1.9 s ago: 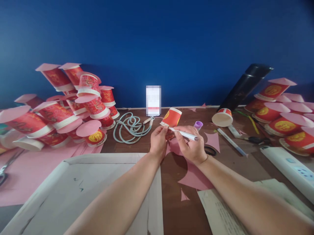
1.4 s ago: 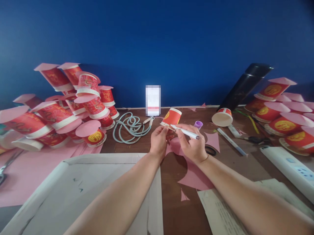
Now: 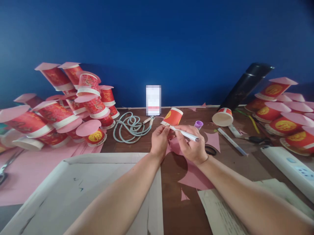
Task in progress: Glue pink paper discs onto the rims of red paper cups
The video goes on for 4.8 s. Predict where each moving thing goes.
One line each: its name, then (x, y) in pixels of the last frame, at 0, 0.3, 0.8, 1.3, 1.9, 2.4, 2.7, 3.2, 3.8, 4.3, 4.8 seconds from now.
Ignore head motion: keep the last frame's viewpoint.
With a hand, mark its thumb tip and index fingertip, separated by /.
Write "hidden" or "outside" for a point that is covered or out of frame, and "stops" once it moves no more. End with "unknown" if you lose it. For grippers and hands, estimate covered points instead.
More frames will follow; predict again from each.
white glue pen: (185, 134) (188, 132) (187, 133) (188, 133) (189, 132) (191, 130) (187, 133) stops

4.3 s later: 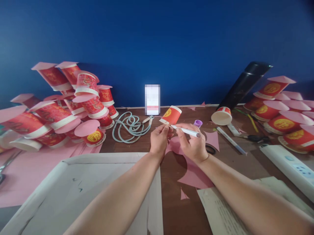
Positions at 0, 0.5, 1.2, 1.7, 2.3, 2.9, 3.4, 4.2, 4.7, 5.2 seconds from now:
left hand: (169, 124)/(172, 126) (170, 124)/(173, 126) (171, 125)/(174, 127) (171, 125)/(174, 128) (171, 126)/(175, 129) stops

